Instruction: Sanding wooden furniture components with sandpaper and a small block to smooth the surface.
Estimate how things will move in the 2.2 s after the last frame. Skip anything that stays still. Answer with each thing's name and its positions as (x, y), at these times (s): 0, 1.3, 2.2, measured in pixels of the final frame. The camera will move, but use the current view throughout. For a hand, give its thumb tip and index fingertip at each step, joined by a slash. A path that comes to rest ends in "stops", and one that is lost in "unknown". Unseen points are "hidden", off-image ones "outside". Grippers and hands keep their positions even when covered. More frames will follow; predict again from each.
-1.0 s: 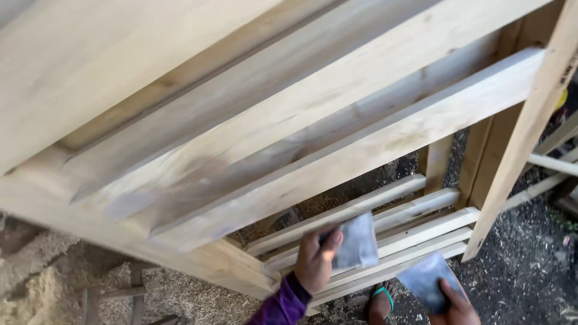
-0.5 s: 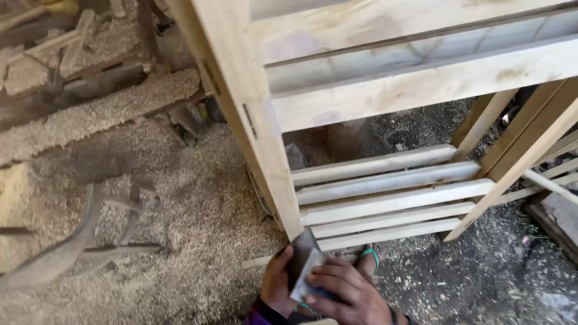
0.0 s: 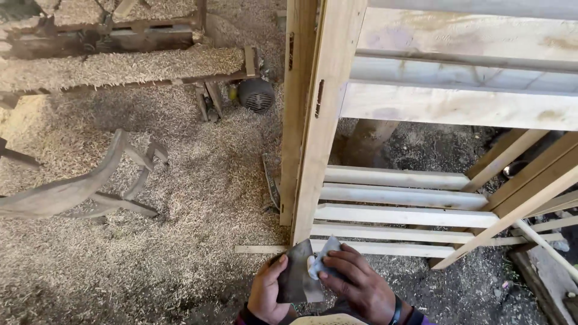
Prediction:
larger square metal putty scraper: (296, 274) outside outside
smaller metal putty scraper: (327, 258) outside outside
left hand: (284, 256)/(297, 250) outside outside
right hand: (337, 292)/(319, 274) outside outside

